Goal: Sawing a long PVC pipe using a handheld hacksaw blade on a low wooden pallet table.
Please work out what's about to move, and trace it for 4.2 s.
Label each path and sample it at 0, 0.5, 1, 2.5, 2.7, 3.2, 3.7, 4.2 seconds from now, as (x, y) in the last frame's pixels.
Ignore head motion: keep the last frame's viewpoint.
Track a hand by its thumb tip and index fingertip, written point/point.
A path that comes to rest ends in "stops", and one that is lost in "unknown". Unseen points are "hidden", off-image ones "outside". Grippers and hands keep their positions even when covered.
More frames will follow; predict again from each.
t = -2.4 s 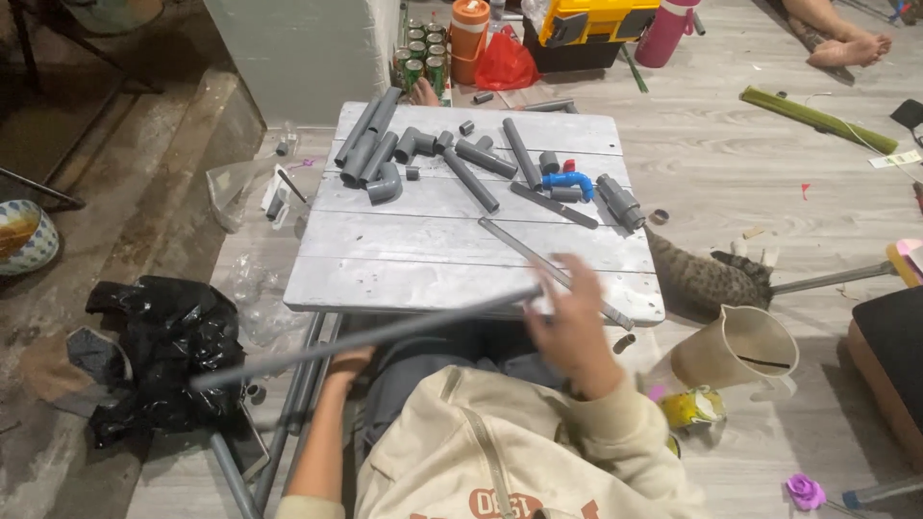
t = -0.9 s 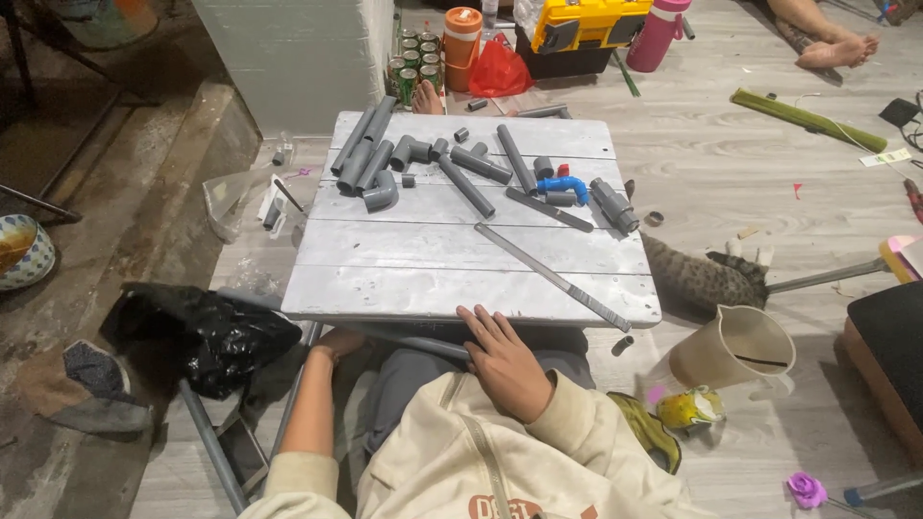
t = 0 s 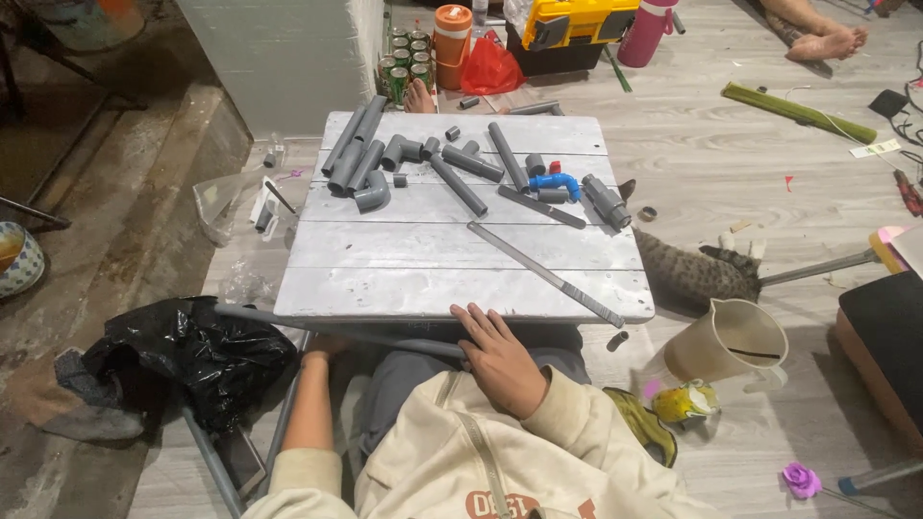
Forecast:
long gray PVC pipe: (346, 332) (348, 325) (354, 348) (331, 311) (335, 301) (333, 288) (335, 287) (319, 295)
low white plank table: (464, 219) (464, 219) (453, 236) (459, 226) stops
left hand: (370, 345)/(371, 338) (352, 373)/(358, 361) (352, 360)/(362, 349) (447, 319)/(450, 294) (457, 306)/(455, 291) (450, 278)/(443, 264) (451, 275)/(442, 261) (437, 271)/(430, 258)
right hand: (471, 361)/(460, 341) (475, 362)/(463, 340) (484, 362)/(466, 340) (510, 308)/(492, 289) (526, 304)/(514, 284) (596, 321)/(588, 303) (602, 326)/(589, 306) (616, 331)/(603, 311)

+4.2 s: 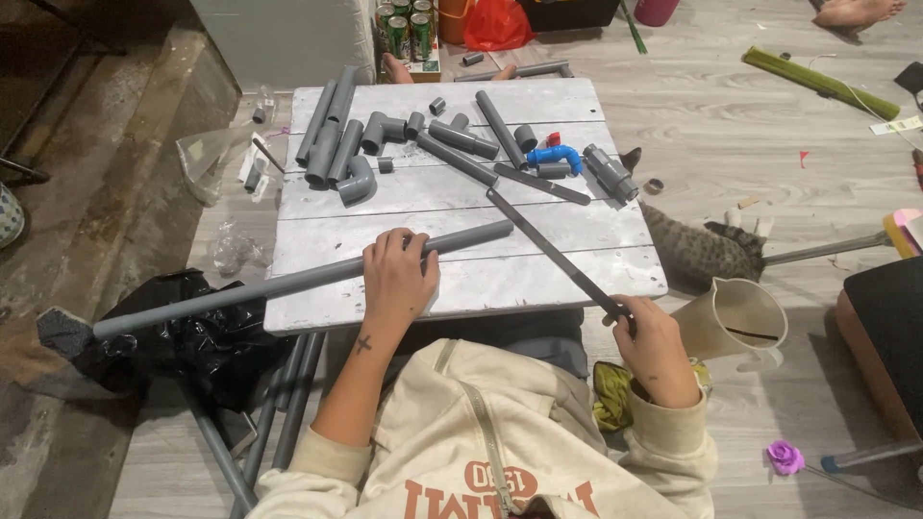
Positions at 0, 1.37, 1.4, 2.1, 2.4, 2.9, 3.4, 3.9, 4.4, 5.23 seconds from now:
long gray PVC pipe: (306, 278) (308, 267) (308, 268) (311, 275) (304, 285) (294, 307) (295, 310) (296, 312) stops
long hacksaw blade with wrapped grip: (557, 255) (563, 268) (563, 268) (556, 263) (551, 256) (534, 266) (532, 274) (520, 270) stops
right hand: (623, 320)/(610, 299) (611, 332)/(603, 321) (612, 331)/(603, 320) (615, 330)/(599, 312) (609, 329)/(591, 305) (594, 334)/(571, 300) (592, 347)/(565, 299) (573, 345)/(546, 292) (571, 344)/(543, 293) (577, 331)/(550, 291)

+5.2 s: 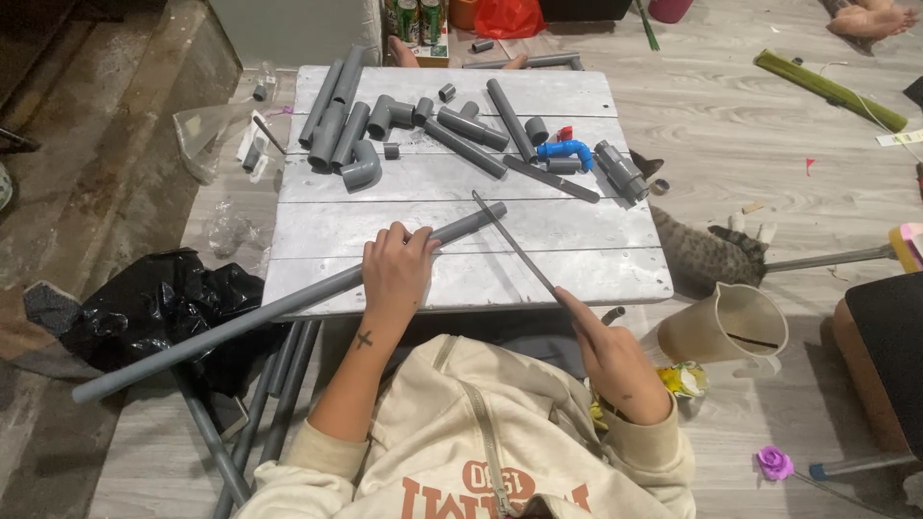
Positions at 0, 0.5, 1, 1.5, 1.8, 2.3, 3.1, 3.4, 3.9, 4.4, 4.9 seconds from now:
long hacksaw blade with wrapped grip: (531, 262) (533, 265) (537, 265) (538, 260) (538, 260) (558, 245) (533, 262) (537, 261) (540, 263) (526, 264) (524, 261)
right hand: (581, 328)/(556, 287) (589, 329)/(577, 279) (595, 325)/(579, 279) (605, 315)/(585, 281) (599, 314)/(577, 291) (613, 317)/(594, 290) (584, 318)/(580, 290) (584, 319)/(582, 288) (589, 329)/(585, 293) (570, 331)/(555, 289) (567, 338)/(555, 289)

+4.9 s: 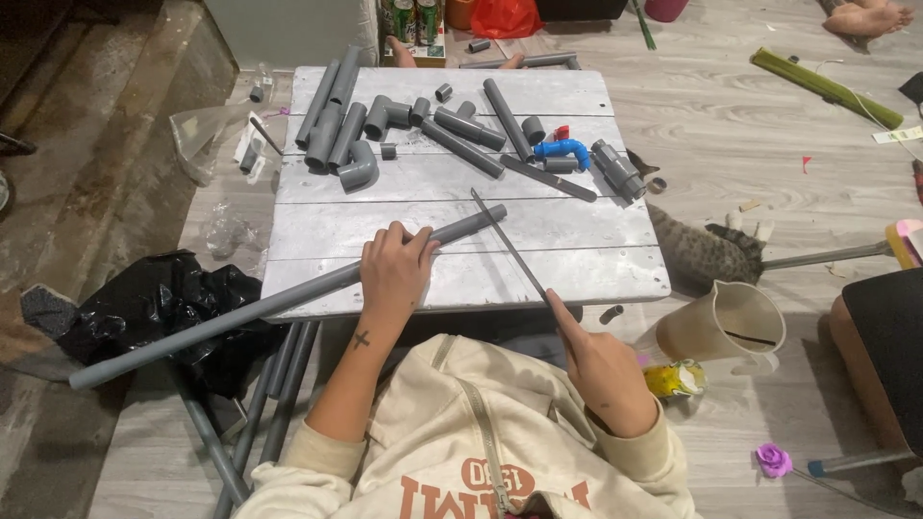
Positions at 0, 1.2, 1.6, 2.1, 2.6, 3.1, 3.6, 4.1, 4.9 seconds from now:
right hand: (565, 338)/(554, 289) (569, 324)/(553, 283) (582, 332)/(563, 291) (584, 332)/(566, 290) (581, 331)/(563, 289) (572, 322)/(555, 282) (581, 325)/(561, 285) (587, 332)/(566, 291) (559, 310)/(541, 271)

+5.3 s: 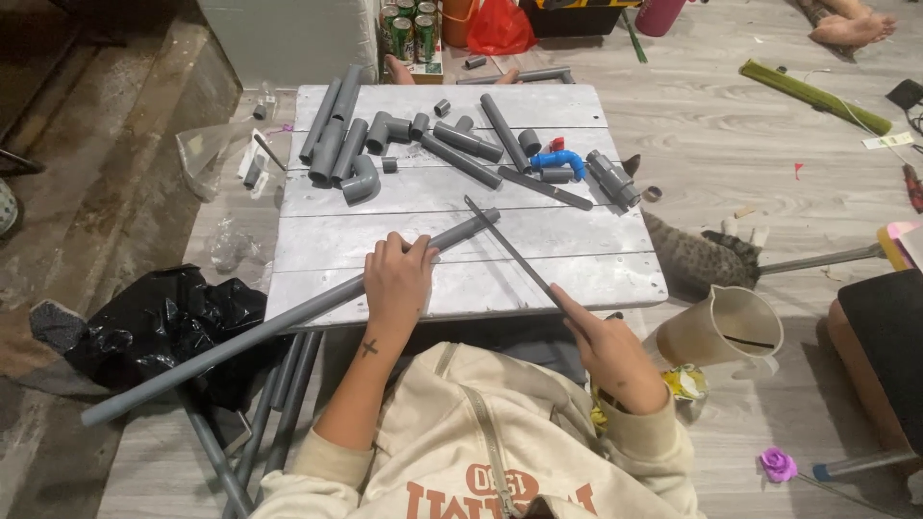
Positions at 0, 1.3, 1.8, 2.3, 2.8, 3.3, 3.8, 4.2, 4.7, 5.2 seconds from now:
right hand: (573, 324)/(555, 284) (589, 331)/(567, 291) stops

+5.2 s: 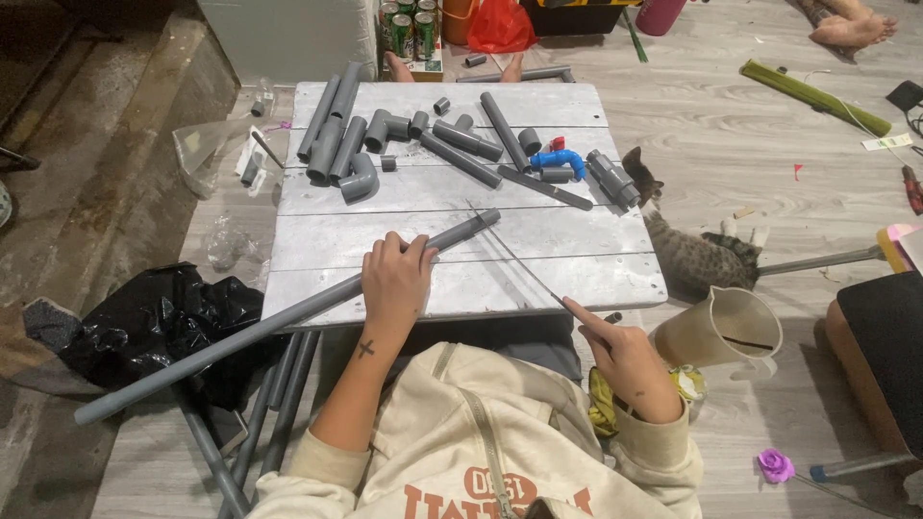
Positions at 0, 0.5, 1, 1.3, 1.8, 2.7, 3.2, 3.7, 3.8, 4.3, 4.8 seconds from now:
right hand: (590, 329)/(566, 296) (584, 326)/(565, 291) (581, 330)/(564, 294) (581, 330)/(563, 296) (579, 331)/(559, 295) (579, 332)/(560, 298) (577, 336)/(558, 300) stops

